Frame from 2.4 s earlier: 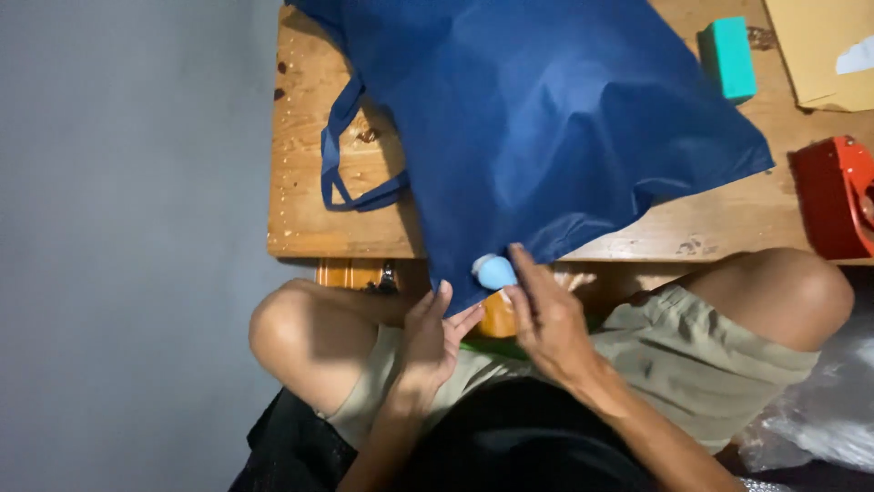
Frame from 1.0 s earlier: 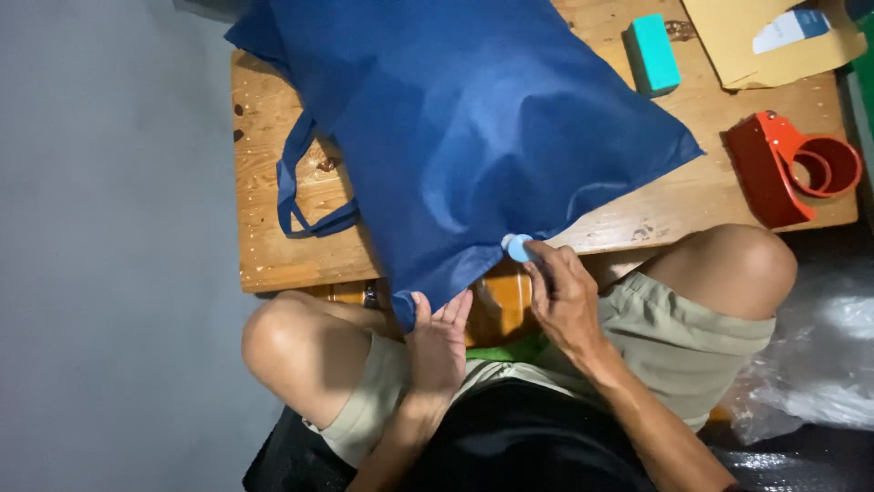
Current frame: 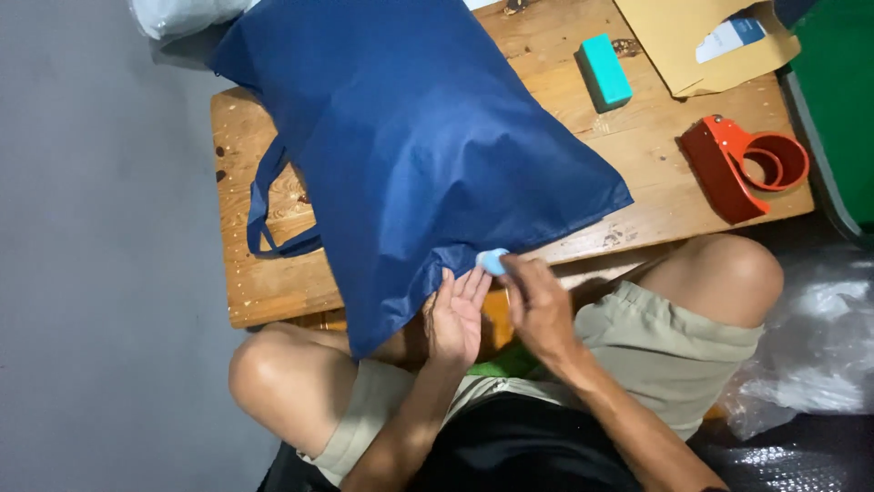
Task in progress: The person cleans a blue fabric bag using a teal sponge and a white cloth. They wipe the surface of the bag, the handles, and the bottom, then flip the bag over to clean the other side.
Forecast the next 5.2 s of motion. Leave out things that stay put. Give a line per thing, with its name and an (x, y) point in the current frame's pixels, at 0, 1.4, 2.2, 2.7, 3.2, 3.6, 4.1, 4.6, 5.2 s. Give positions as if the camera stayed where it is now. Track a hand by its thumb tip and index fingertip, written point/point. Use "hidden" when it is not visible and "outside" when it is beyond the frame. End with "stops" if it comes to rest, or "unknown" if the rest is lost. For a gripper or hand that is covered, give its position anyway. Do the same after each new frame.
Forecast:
blue fabric pillow bag: (410, 150) (410, 140) (401, 138) (393, 149) (413, 140) (444, 118) (456, 48) (467, 80) (456, 92)
small light blue brush: (494, 261) (543, 238) (628, 216) (634, 205) (681, 125) (580, 249) (429, 182) (486, 231) (551, 182)
left hand: (448, 271)/(468, 261) (470, 255)/(492, 248) (539, 221)/(567, 220) (531, 235)/(559, 244) (255, 282)/(219, 298) (378, 193)/(290, 145) (345, 63)/(331, 70) (404, 242)/(406, 250) (396, 260)/(383, 262)
right hand: (504, 278)/(498, 262) (554, 253)/(552, 237) (630, 231)/(640, 212) (635, 223)/(654, 206) (637, 123)/(680, 105) (536, 267)/(590, 238) (406, 197)/(442, 181) (482, 244)/(502, 228) (514, 174)/(532, 185)

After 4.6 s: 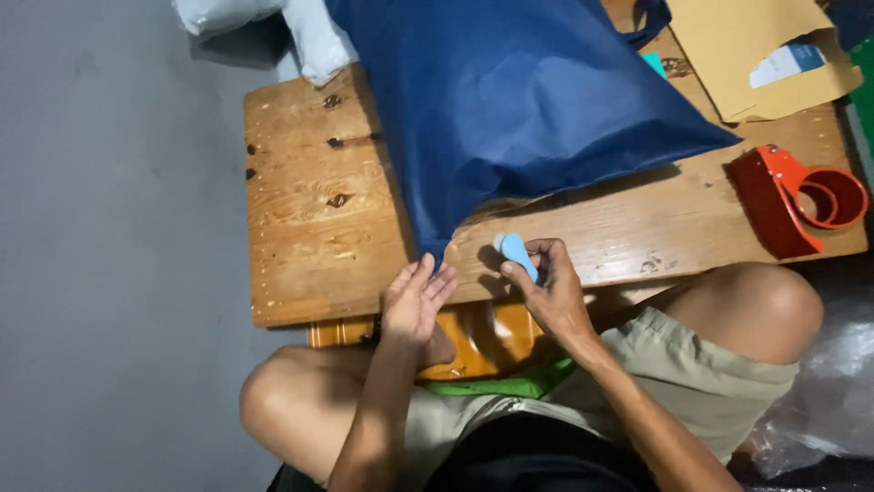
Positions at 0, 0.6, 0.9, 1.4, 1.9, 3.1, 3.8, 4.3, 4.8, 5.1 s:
blue fabric pillow bag: (505, 96) (494, 108) (496, 110) (507, 114) (504, 114) (494, 117) (487, 118) (485, 117) (482, 117) (472, 120)
small light blue brush: (515, 251) (586, 206) (590, 205) (504, 245) (416, 292) (496, 246) (523, 243) (505, 247) (525, 236) (553, 238)
left hand: (429, 256)/(431, 263) (420, 273)/(405, 273) (419, 272)/(404, 275) (415, 282)/(405, 282) (409, 286)/(404, 285) (458, 244)/(462, 261) (444, 254)/(447, 255) (472, 244)/(478, 254) (501, 231)/(503, 246) (500, 233)/(507, 249)
right hand: (510, 265)/(532, 249) (548, 195)/(565, 207) (551, 192)/(572, 207) (506, 263)/(518, 250) (425, 307)/(417, 283) (503, 263)/(503, 245) (528, 257)/(528, 239) (512, 262)/(514, 244) (526, 253)/(530, 234) (556, 254)/(563, 236)

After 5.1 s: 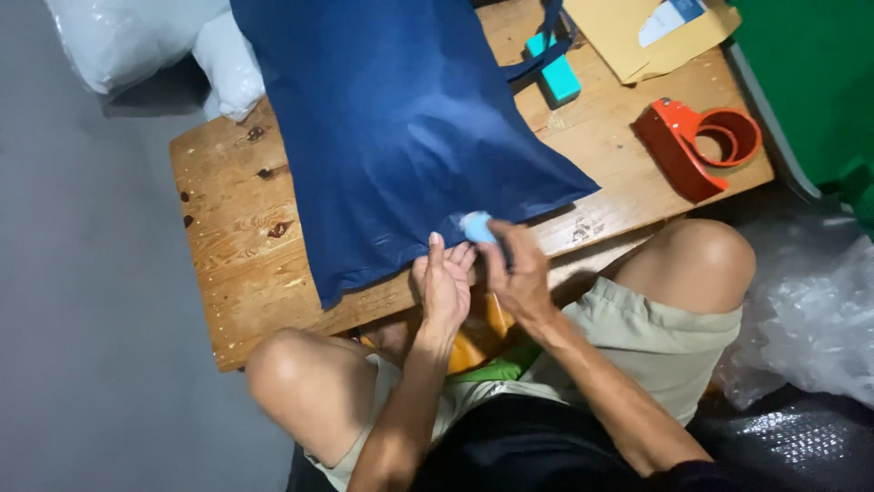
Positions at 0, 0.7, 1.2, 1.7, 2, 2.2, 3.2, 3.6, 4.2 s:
blue fabric pillow bag: (382, 130) (395, 123) (396, 120) (389, 113) (386, 113) (388, 108) (390, 132) (389, 137) (321, 132)
small light blue brush: (478, 228) (537, 220) (558, 213) (575, 205) (568, 206) (586, 200) (573, 199) (543, 151) (378, 26)
left hand: (433, 233)/(445, 246) (467, 222)/(479, 226) (495, 205)/(513, 209) (506, 206)/(514, 206) (536, 199)/(545, 203) (529, 205)/(541, 206) (366, 328)/(356, 345) (344, 270)/(263, 242) (254, 176)/(248, 181)
right hand: (483, 243)/(486, 225) (537, 230)/(545, 213) (558, 225)/(568, 208) (574, 214)/(585, 198) (573, 215)/(582, 199) (587, 210)/(597, 195) (546, 200)/(561, 201) (517, 151)/(527, 160) (344, 70)/(361, 36)

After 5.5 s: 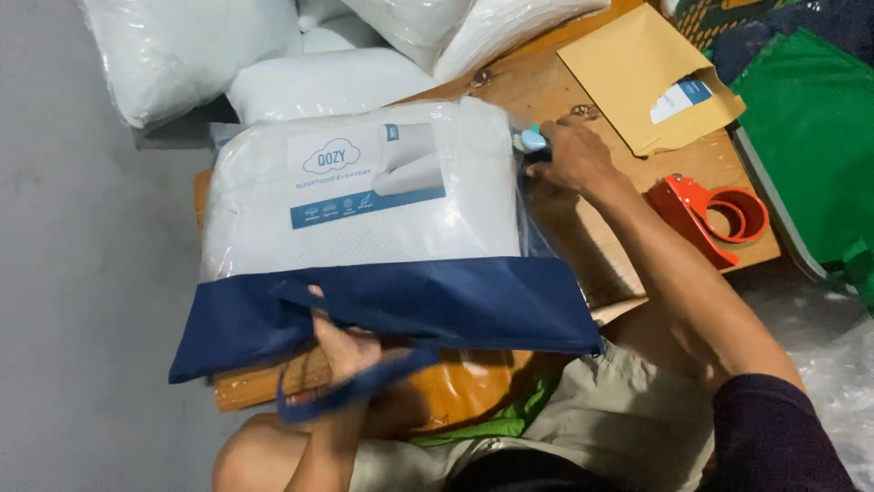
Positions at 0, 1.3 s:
blue fabric pillow bag: (382, 239) (414, 174)
small light blue brush: (530, 139) (503, 136)
left hand: (314, 284)/(326, 273) (330, 300)/(353, 305)
right hand: (531, 172)/(544, 143) (476, 152)/(512, 119)

